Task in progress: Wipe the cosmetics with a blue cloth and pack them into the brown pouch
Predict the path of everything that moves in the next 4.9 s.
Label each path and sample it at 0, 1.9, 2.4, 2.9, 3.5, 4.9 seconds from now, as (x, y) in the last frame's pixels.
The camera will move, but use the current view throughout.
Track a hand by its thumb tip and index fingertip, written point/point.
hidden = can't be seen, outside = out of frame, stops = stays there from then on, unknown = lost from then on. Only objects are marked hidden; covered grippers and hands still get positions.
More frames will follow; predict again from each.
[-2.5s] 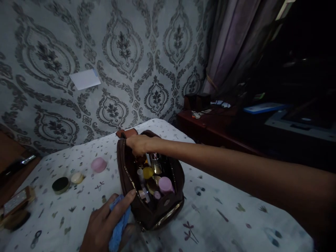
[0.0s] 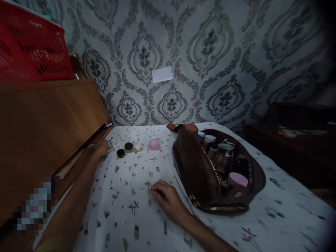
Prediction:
blue cloth: (109, 143) hidden hidden (151, 173) (160, 183) (156, 176)
square gold compact case: (110, 148) hidden hidden (158, 186) (163, 189) (162, 185)

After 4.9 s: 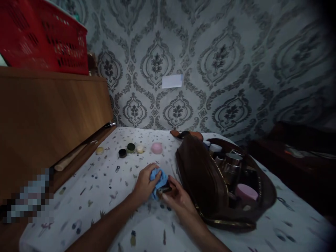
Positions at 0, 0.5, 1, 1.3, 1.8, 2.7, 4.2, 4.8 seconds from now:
blue cloth: (159, 179) (157, 180) (172, 196) (157, 178) (154, 181) (153, 171) (150, 187) (170, 192)
square gold compact case: (164, 189) (167, 187) (166, 189) (165, 191) (165, 193) (162, 194) (163, 188) (165, 182)
left hand: (162, 171)/(161, 175) (160, 170)/(160, 171) (181, 205)/(178, 185) (162, 176)/(162, 173) (161, 174)/(163, 175) (160, 170)/(159, 168) (151, 185)/(154, 189) (169, 201)/(174, 206)
right hand: (165, 193)/(167, 175) (165, 195)/(172, 174) (163, 200)/(171, 173) (162, 198)/(167, 174) (167, 192)/(164, 181) (168, 187)/(165, 191) (170, 186)/(170, 177) (174, 186)/(168, 177)

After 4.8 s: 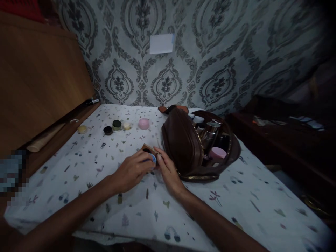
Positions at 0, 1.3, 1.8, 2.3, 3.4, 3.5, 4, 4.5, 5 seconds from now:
blue cloth: (153, 159) (126, 167) (124, 167) (130, 167) (155, 172) (154, 169) (157, 157) (198, 133) (190, 133)
square gold compact case: (149, 151) (146, 165) (143, 162) (148, 163) (155, 158) (155, 160) (167, 165) (309, 128) (221, 115)
left hand: (151, 166)/(156, 169) (130, 155)/(133, 156) (129, 154)/(130, 151) (135, 158)/(139, 154) (151, 186)/(164, 183) (149, 184)/(163, 180) (150, 171)/(163, 164) (196, 141)/(213, 136) (183, 143)/(199, 138)
right hand: (157, 154)/(152, 147) (152, 159)/(148, 154) (152, 158)/(151, 154) (150, 164)/(149, 153) (162, 150)/(150, 158) (160, 152)/(148, 157) (183, 146)/(155, 148) outside/(270, 103) (212, 128)/(215, 99)

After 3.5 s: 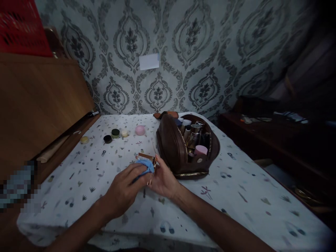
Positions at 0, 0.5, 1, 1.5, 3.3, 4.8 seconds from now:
blue cloth: (145, 167) (145, 156) (178, 134) (174, 135) (172, 138) (138, 140)
square gold compact case: (148, 160) (154, 161) (238, 124) (196, 119) hidden hidden
round pink jar: (140, 130) (140, 130) (140, 130) (140, 130) (140, 130) (143, 138)
left hand: (141, 179)/(152, 175) (141, 167)/(151, 161) (176, 140)/(190, 135) (169, 143)/(181, 138) (165, 147)/(182, 137) (139, 132)/(143, 129)
right hand: (152, 153)/(142, 158) (165, 145)/(145, 149) (256, 112)/(220, 108) (189, 129)/(191, 106) (195, 122)/(189, 124) (148, 156)/(149, 145)

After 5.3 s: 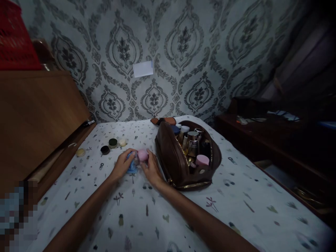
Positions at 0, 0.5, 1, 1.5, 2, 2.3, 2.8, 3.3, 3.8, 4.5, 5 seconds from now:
blue cloth: (132, 165) (135, 159) (133, 162) (130, 168) (135, 171) (136, 167) (133, 162) (134, 163) (139, 164) (134, 164) (136, 164)
round pink jar: (143, 155) (142, 159) (138, 166) (138, 162) (146, 157) (146, 157) (142, 161) (143, 164) (147, 166) (144, 162) (146, 162)
left hand: (135, 152)/(138, 153) (136, 155)/(139, 151) (135, 155)/(138, 156) (134, 157)/(137, 158) (139, 159)/(137, 160) (140, 159)/(136, 158) (136, 156)/(138, 153) (136, 158)/(139, 158) (140, 166)/(144, 167) (136, 158)/(139, 155) (138, 159)/(141, 158)
right hand: (141, 163)/(144, 150) (138, 165)/(142, 150) (141, 172)/(141, 159) (138, 169)/(142, 156) (143, 163)/(151, 153) (145, 164)/(149, 153) (142, 169)/(143, 157) (139, 168)/(143, 155) (140, 171)/(144, 156) (142, 161)/(142, 158) (147, 157)/(146, 158)

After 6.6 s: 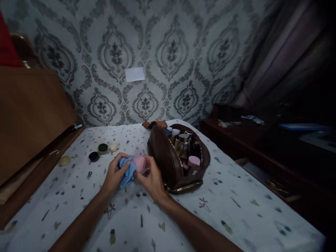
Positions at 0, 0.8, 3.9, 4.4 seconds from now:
blue cloth: (127, 172) (128, 182) hidden hidden
round pink jar: (139, 163) (134, 166) (177, 137) hidden
right hand: (136, 172)/(141, 159) (134, 176)/(136, 158) (184, 143)/(176, 138) (176, 145)/(169, 142)

